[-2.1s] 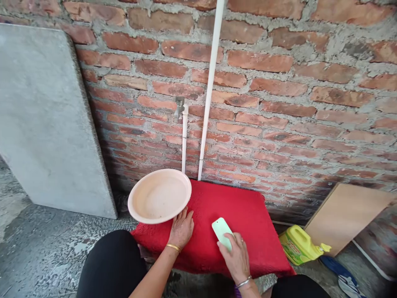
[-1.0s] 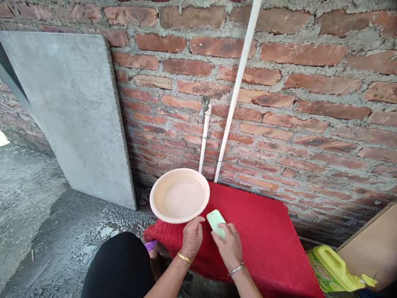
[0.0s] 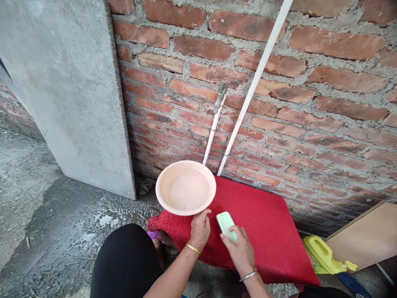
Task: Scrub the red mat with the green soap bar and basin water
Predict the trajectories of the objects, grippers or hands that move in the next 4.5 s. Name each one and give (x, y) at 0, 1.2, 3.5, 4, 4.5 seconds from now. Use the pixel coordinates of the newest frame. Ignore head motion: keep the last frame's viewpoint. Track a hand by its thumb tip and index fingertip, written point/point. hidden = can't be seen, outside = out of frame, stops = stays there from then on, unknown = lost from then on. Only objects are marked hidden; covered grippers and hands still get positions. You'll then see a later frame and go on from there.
light green soap-shaped scrubber: (228, 227) (283, 224) hidden (225, 191) (258, 196)
right hand: (225, 234)/(228, 233) (278, 223)/(282, 227) unknown

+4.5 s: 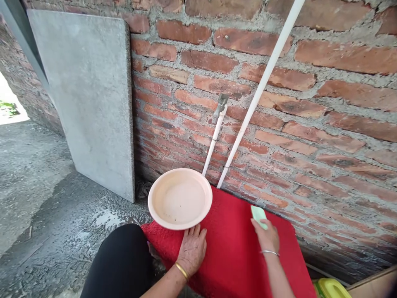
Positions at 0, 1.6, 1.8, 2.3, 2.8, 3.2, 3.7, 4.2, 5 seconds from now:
light green soap-shaped scrubber: (260, 218) (307, 264) (268, 244) (313, 278) outside (252, 231) (242, 231) (285, 252) (231, 205)
right hand: (254, 219)/(259, 222) (295, 258)/(299, 263) (266, 249)/(270, 248) (309, 276)/(311, 283) (328, 288)/outside (246, 235)/(251, 235) (239, 236)/(243, 234) (272, 244)/(276, 247) (228, 209)/(232, 208)

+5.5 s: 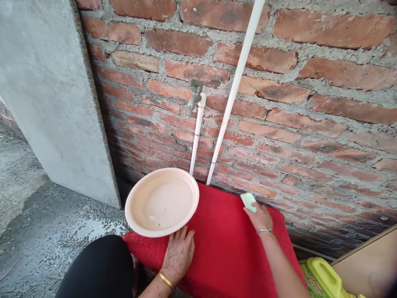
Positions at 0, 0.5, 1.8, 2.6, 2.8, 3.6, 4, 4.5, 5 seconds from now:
light green soap-shaped scrubber: (249, 202) (285, 230) (243, 229) (311, 269) (305, 267) (283, 263) (233, 258) (269, 269) (263, 268)
right hand: (247, 208)/(251, 205) (279, 229)/(283, 234) (238, 232)/(243, 231) (301, 263)/(303, 270) unknown

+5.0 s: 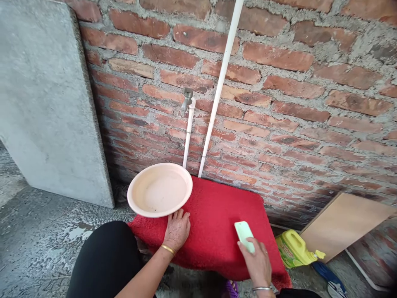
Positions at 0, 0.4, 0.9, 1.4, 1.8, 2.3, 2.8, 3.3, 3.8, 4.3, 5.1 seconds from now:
light green soap-shaped scrubber: (245, 237) (243, 236) (208, 225) (203, 222) (193, 221) (192, 212) (194, 203) (199, 197) (211, 199) (226, 207) (205, 211)
left hand: (186, 220)/(188, 216) (186, 220)/(189, 216) (172, 226)/(177, 224) (173, 227)/(177, 224) (176, 227)/(177, 224) (176, 227)/(180, 224) (187, 238)/(187, 222) (190, 244)/(188, 220) (192, 243)/(188, 220) (194, 230)/(192, 217) (192, 223)/(193, 213)
right hand: (241, 242)/(245, 240) (242, 242)/(246, 239) (204, 232)/(208, 229) (200, 226)/(205, 225) (190, 226)/(196, 227) (189, 215)/(195, 218) (189, 206)/(195, 206) (194, 200)/(200, 199) (205, 203)/(211, 200) (219, 210)/(224, 207) (205, 218)/(207, 211)

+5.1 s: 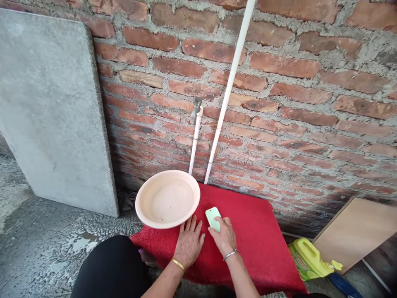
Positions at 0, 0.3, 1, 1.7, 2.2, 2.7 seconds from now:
light green soap-shaped scrubber: (214, 219) (243, 223) (238, 227) (232, 234) (239, 240) (255, 241)
right hand: (215, 227)/(216, 219) (238, 227)/(241, 222) (235, 233)/(238, 228) (230, 241)/(231, 234) (236, 248)/(237, 240) (251, 246)/(255, 242)

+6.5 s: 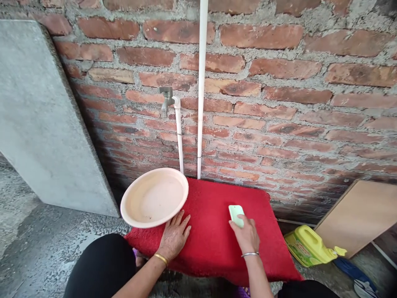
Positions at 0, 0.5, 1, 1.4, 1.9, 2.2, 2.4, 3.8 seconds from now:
light green soap-shaped scrubber: (237, 217) (229, 217) (219, 217) (230, 217) (247, 220) (219, 224) (240, 221) (244, 217)
right hand: (234, 221)/(237, 217) (226, 224)/(229, 218) (215, 224)/(217, 218) (226, 222)/(230, 218) (240, 223)/(246, 219) (216, 231)/(218, 223) (236, 226)/(240, 220) (238, 219)/(244, 216)

